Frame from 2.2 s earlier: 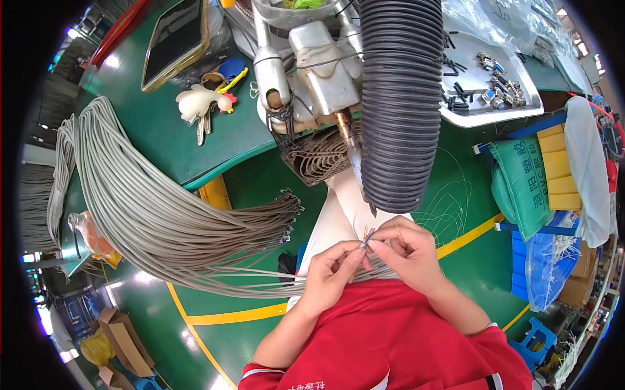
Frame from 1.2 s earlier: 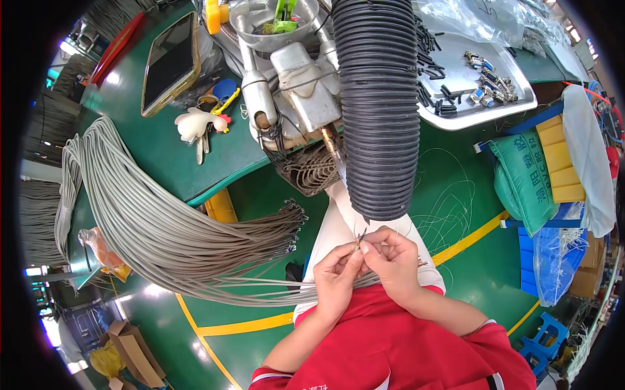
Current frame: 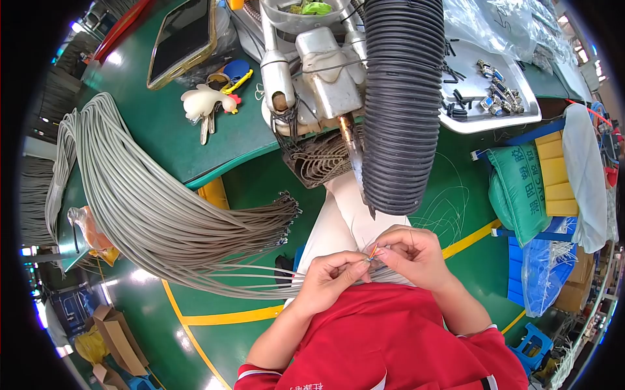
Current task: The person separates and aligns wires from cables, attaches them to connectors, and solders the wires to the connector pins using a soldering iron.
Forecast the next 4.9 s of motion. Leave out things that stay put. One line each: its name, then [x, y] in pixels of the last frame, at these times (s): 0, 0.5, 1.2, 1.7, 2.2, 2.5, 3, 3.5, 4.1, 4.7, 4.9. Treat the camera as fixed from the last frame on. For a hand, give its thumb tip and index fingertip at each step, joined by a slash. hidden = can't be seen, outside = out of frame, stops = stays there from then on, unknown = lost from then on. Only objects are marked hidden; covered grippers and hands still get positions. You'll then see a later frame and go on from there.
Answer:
grey cable with coloured wire ends: [369, 258] [360, 246] [359, 245] [360, 245] [359, 244] [359, 244] [360, 245] stops
left hand: [363, 265]/[371, 264] [356, 253]/[363, 250] [356, 252]/[357, 245] [358, 254]/[358, 246] [355, 253]/[354, 245] [356, 252]/[354, 245] [359, 254]/[357, 247] [360, 255]/[358, 248] [365, 253]/[359, 248] [360, 248]/[358, 252] [362, 253]/[363, 253]
right hand: [380, 255]/[374, 249] [380, 242]/[382, 236] [371, 246]/[370, 239] [372, 245]/[370, 238] [370, 246]/[371, 240] [371, 246]/[371, 238] [374, 243]/[371, 235] [372, 244]/[375, 240] [375, 246]/[378, 244] [391, 240]/[392, 233] [373, 254]/[374, 246]

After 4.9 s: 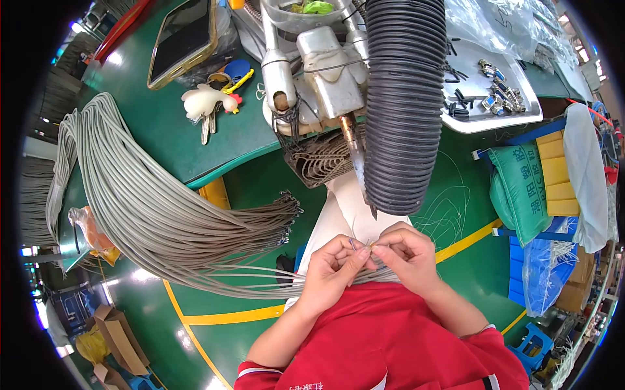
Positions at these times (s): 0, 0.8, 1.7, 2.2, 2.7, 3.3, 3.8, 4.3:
grey cable with coloured wire ends: [363, 249] [340, 250] [358, 252] [356, 252] [356, 253] [355, 254] [352, 253] [351, 240]
blue and silver D-sub connector: hidden [486, 99] [377, 243] [376, 243] [375, 242] [374, 243] [369, 247] [371, 231]
left hand: [364, 253]/[365, 252] [349, 251]/[346, 252] [365, 257]/[367, 251] [364, 256]/[367, 250] [363, 256]/[365, 247] [360, 255]/[362, 248] [357, 257]/[361, 250] [361, 244]/[364, 238]
right hand: [376, 253]/[376, 245] [498, 107]/[495, 95] [385, 240]/[373, 236] [384, 239]/[372, 236] [383, 239]/[371, 236] [381, 244]/[371, 235] [375, 247]/[368, 237] [408, 242]/[403, 229]

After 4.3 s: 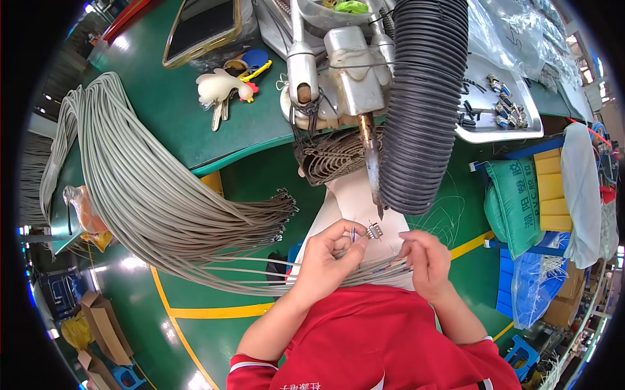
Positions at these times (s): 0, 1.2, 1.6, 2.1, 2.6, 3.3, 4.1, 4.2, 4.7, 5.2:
grey cable with coloured wire ends: [353, 239] [367, 227] [366, 226] [365, 223] [364, 223] [362, 229] [360, 260] [359, 260] [358, 257] [355, 250]
blue and silver D-sub connector: [374, 231] [387, 219] [386, 218] [385, 216] [384, 215] [380, 222] [377, 280] [376, 279] [374, 272] hidden
left hand: [363, 243]/[366, 237] [375, 232]/[376, 227] [375, 231]/[376, 226] [374, 228]/[375, 222] [374, 226]/[374, 220] [371, 232]/[374, 228] [371, 265]/[371, 238] [370, 264]/[370, 234] [368, 262]/[363, 225] [360, 253]/[344, 209]
right hand: [409, 244]/[405, 231] [401, 242]/[411, 243] [398, 240]/[408, 241] [391, 234]/[405, 235] [390, 230]/[402, 230] [388, 239]/[397, 239] [375, 251]/[374, 241] [371, 253]/[370, 244] [373, 253]/[372, 245] [370, 248]/[371, 240]

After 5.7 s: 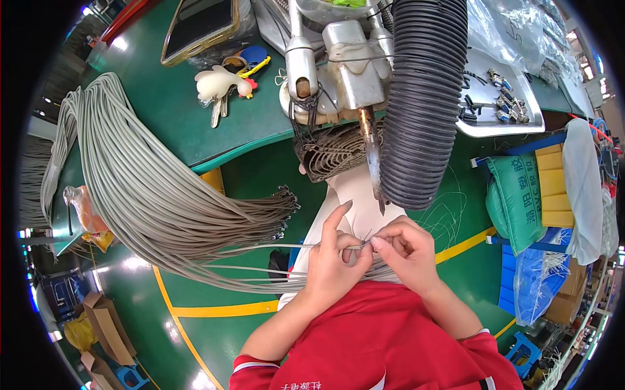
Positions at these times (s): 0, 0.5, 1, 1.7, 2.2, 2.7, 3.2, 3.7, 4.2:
blue and silver D-sub connector: hidden hidden hidden [385, 254] [379, 247] [385, 248] [378, 246] stops
left hand: [366, 248]/[344, 203] [366, 251]/[356, 217] [365, 249]/[362, 244] [372, 252]/[369, 247] [368, 246]/[364, 243] [366, 249]/[363, 244] [363, 258]/[362, 253] stops
right hand: [375, 243]/[376, 238] [373, 246]/[375, 237] [375, 244]/[379, 237] [382, 239]/[381, 242] [378, 246]/[381, 245] [392, 241]/[384, 245] [386, 244]/[377, 239] stops

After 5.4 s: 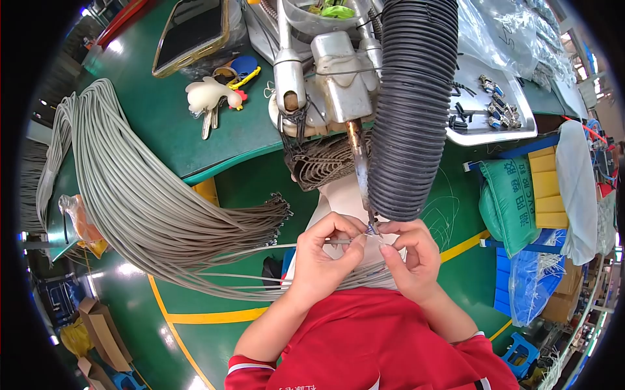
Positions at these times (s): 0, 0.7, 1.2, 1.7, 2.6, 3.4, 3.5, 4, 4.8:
grey cable with coloured wire ends: [347, 242] [348, 239] [348, 238] [346, 236] [354, 250] [344, 249] [346, 250] [354, 255] [350, 256]
blue and silver D-sub connector: [373, 228] [377, 225] [376, 224] [373, 221] [382, 245] [369, 244] [371, 247] [382, 252] [381, 249]
black heat-shrink sleeve: hidden hidden hidden hidden hidden [461, 107] [460, 107] [384, 242] [368, 247]
left hand: [363, 242]/[359, 239] [366, 239]/[362, 236] [365, 236]/[360, 233] [363, 234]/[358, 228] [363, 262]/[366, 247] [349, 255]/[350, 247] [351, 256]/[352, 248] [362, 257]/[361, 254] [363, 258]/[362, 249]
right hand: [384, 246]/[395, 246] [386, 241]/[398, 243] [383, 240]/[395, 240] [380, 236]/[390, 235] [379, 250]/[383, 245] [471, 105]/[472, 99] [474, 106]/[474, 101] [399, 238]/[401, 233] [386, 244]/[385, 237]

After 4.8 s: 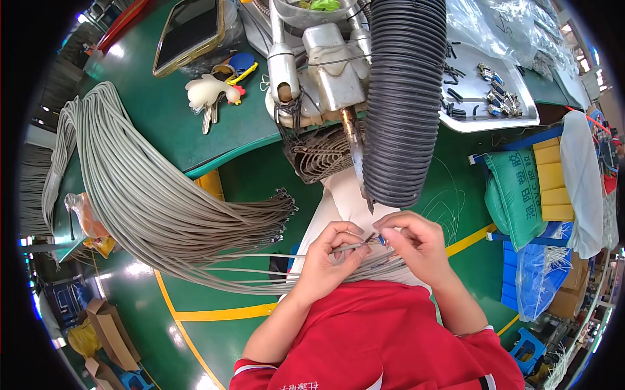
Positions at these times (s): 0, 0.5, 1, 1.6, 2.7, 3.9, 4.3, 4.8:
grey cable with coloured wire ends: [352, 247] [352, 252] [344, 250] [347, 233] [352, 226] hidden hidden hidden
blue and silver D-sub connector: [383, 239] [378, 243] [371, 234] [365, 216] [368, 209] hidden hidden hidden
black heat-shrink sleeve: [369, 238] [371, 247] [360, 239] [356, 224] [360, 217] hidden hidden hidden
grey cable with coloured wire ends: hidden hidden hidden hidden hidden [346, 231] [358, 247] [355, 246]
left hand: [365, 249]/[363, 239] [361, 257]/[358, 250] [357, 251]/[352, 246] [356, 238]/[348, 234] [361, 230]/[353, 225] [321, 251]/[323, 251] [351, 257]/[354, 251] [351, 251]/[358, 247]
right hand: [388, 235]/[386, 227] [382, 240]/[376, 235] [401, 218]/[390, 219] [390, 232]/[391, 232] [382, 227]/[390, 223] [398, 225]/[400, 211] [376, 241]/[379, 235] [380, 235]/[379, 230]

